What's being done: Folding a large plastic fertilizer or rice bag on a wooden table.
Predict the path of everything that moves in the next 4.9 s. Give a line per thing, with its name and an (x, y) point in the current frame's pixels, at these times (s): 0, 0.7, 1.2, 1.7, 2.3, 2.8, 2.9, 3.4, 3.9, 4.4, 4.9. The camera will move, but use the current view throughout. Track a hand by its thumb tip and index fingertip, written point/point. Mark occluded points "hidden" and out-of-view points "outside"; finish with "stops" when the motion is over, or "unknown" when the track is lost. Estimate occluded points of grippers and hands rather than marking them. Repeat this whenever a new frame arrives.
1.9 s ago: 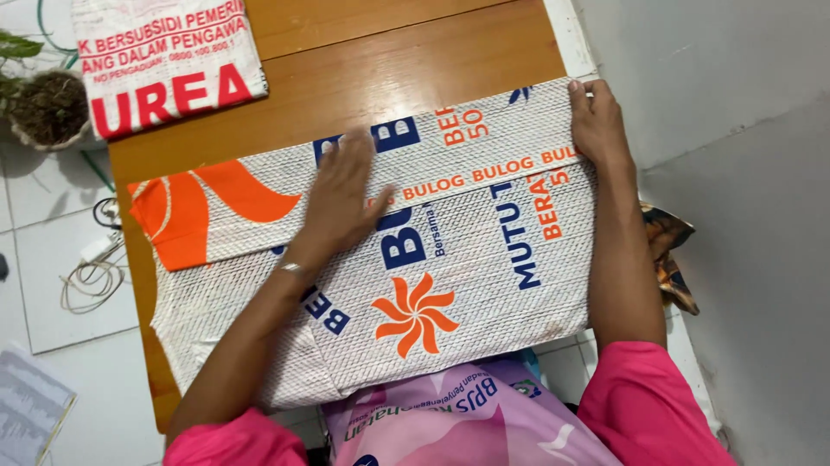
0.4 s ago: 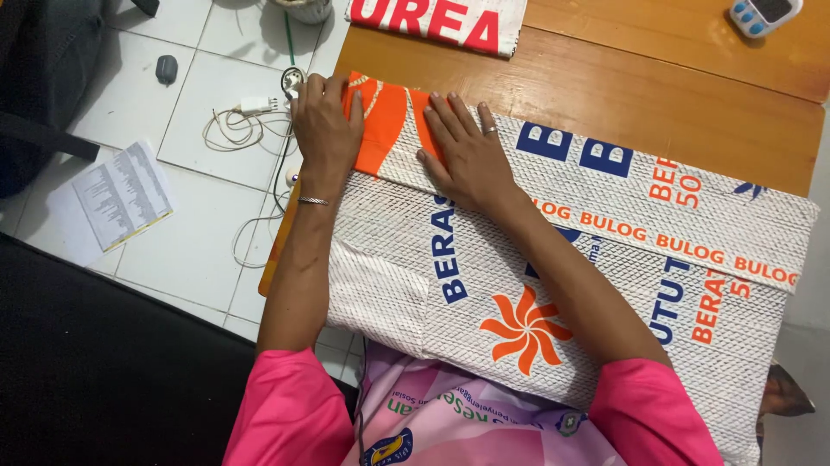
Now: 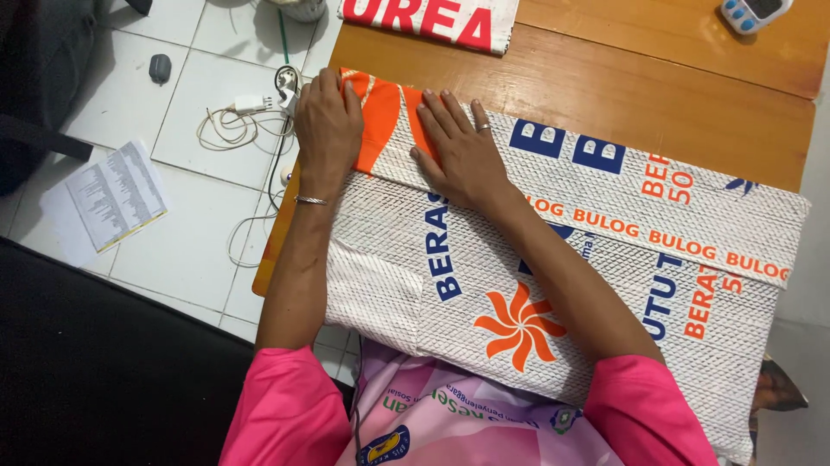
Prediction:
white BULOG rice-sack-print shirt with orange and blue graphics: (539, 250) (538, 249) (540, 248) (542, 249) (542, 245) (541, 245) (540, 246) (541, 248) (540, 244) (546, 246) (548, 196)
left hand: (352, 84)/(339, 86) (358, 82)/(356, 77) (362, 97)/(378, 100) (375, 110)/(375, 95) (370, 97)/(367, 85) (357, 85)/(353, 91) (338, 80)/(329, 78) (403, 110)/(375, 61) (393, 99)/(354, 51) (411, 96)/(406, 83) (399, 45)/(388, 37)
right hand: (416, 153)/(424, 106) (417, 153)/(424, 106) (417, 153)/(424, 105) (416, 153)/(424, 105) (417, 154)/(424, 106) (416, 154)/(424, 106) (416, 154)/(423, 106) (423, 156)/(433, 106) (667, 201)/(702, 158) (807, 200)/(820, 187) outside

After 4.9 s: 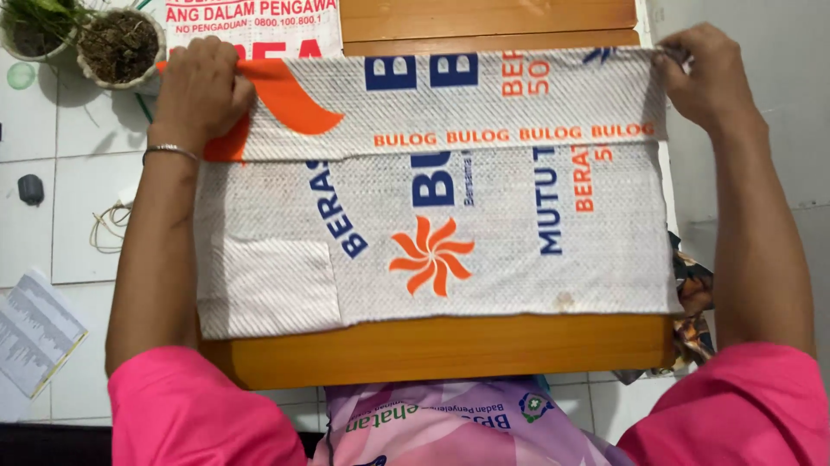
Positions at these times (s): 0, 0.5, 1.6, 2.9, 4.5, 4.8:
white BULOG rice-sack-print shirt with orange and blue graphics: (434, 179) (435, 172) (427, 174) (427, 169) (430, 176) (423, 146)
left hand: (240, 80)/(226, 74) (305, 203)/(297, 162) (321, 264)/(278, 210) (637, 182)/(650, 110) (203, 297)/(202, 287) (153, 184)/(161, 184)
right hand: (663, 62)/(664, 55) (524, 167)/(526, 136) (436, 272)/(435, 222) (716, 249)/(705, 256) (710, 290)/(707, 284) unknown

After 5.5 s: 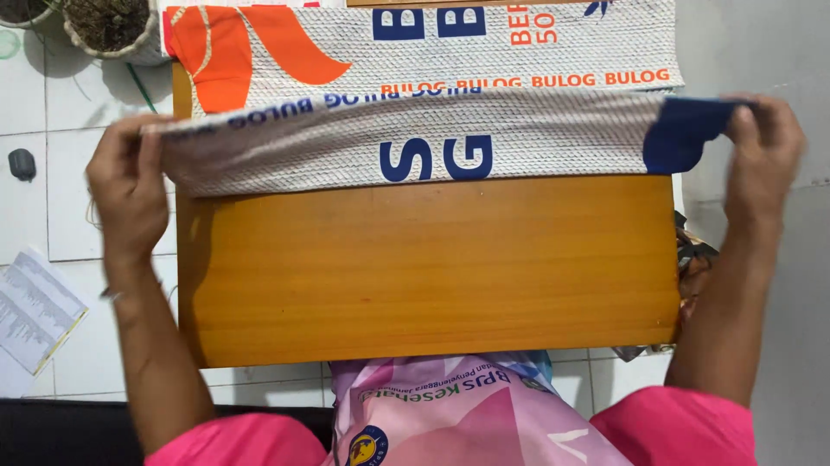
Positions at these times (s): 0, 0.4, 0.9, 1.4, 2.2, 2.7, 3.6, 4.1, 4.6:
white BULOG rice-sack-print shirt with orange and blue graphics: (434, 98) (433, 128) (436, 104) (431, 93) (426, 90) (424, 89) (424, 87) (442, 90) (433, 97)
left hand: (151, 127)/(160, 124) (193, 267)/(207, 257) (178, 125)/(186, 130) (190, 95)/(188, 100) (176, 109)/(171, 108) (184, 116)/(177, 114) (458, 157)/(461, 101) (411, 161)/(393, 95) (344, 153)/(322, 94)
right hand: (739, 113)/(737, 103) (723, 245)/(713, 240) (717, 121)/(710, 127) (690, 89)/(691, 88) (673, 105)/(660, 108) (678, 93)/(675, 106) (586, 105)/(616, 60) (597, 114)/(633, 70) (593, 119)/(628, 76)

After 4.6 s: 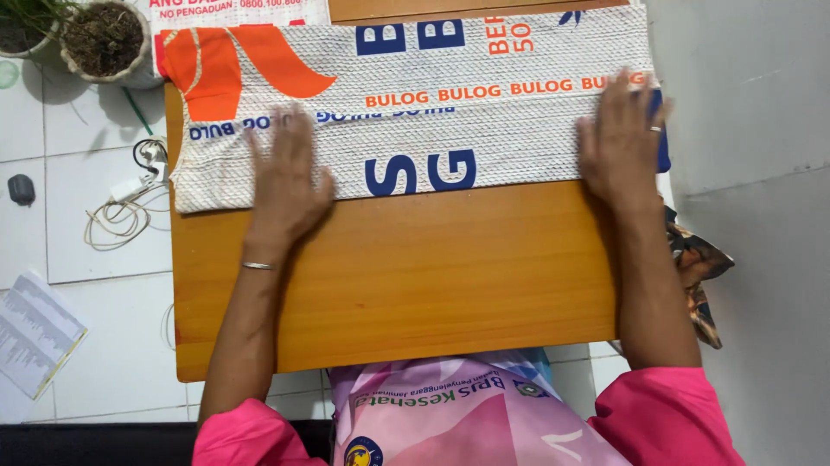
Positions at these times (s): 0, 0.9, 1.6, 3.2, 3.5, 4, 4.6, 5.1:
white BULOG rice-sack-print shirt with orange and blue graphics: (415, 110) (411, 102) (410, 102) (386, 124) stops
left hand: (332, 170)/(307, 114) (567, 163)/(570, 105) (451, 168)/(451, 110) (381, 134)/(369, 129) (382, 134)/(370, 130) (382, 130)/(371, 127) stops
right hand: (573, 122)/(603, 79) (658, 91)/(657, 112) (658, 95)/(663, 102) outside outside outside outside outside

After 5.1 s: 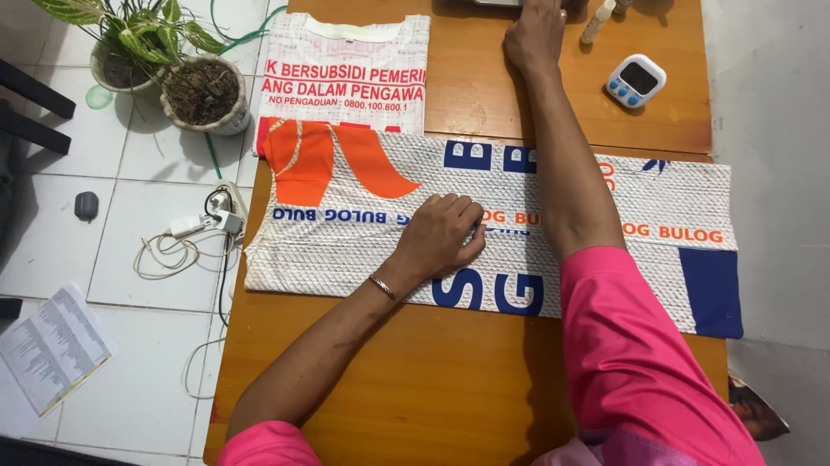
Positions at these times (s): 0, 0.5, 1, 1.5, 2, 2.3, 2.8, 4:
right hand: (527, 18)/outside (530, 19)/outside (531, 17)/(531, 1) (531, 15)/(530, 6) (533, 17)/(533, 6) (527, 16)/(529, 20) (526, 15)/(529, 7) (524, 12)/(528, 21)

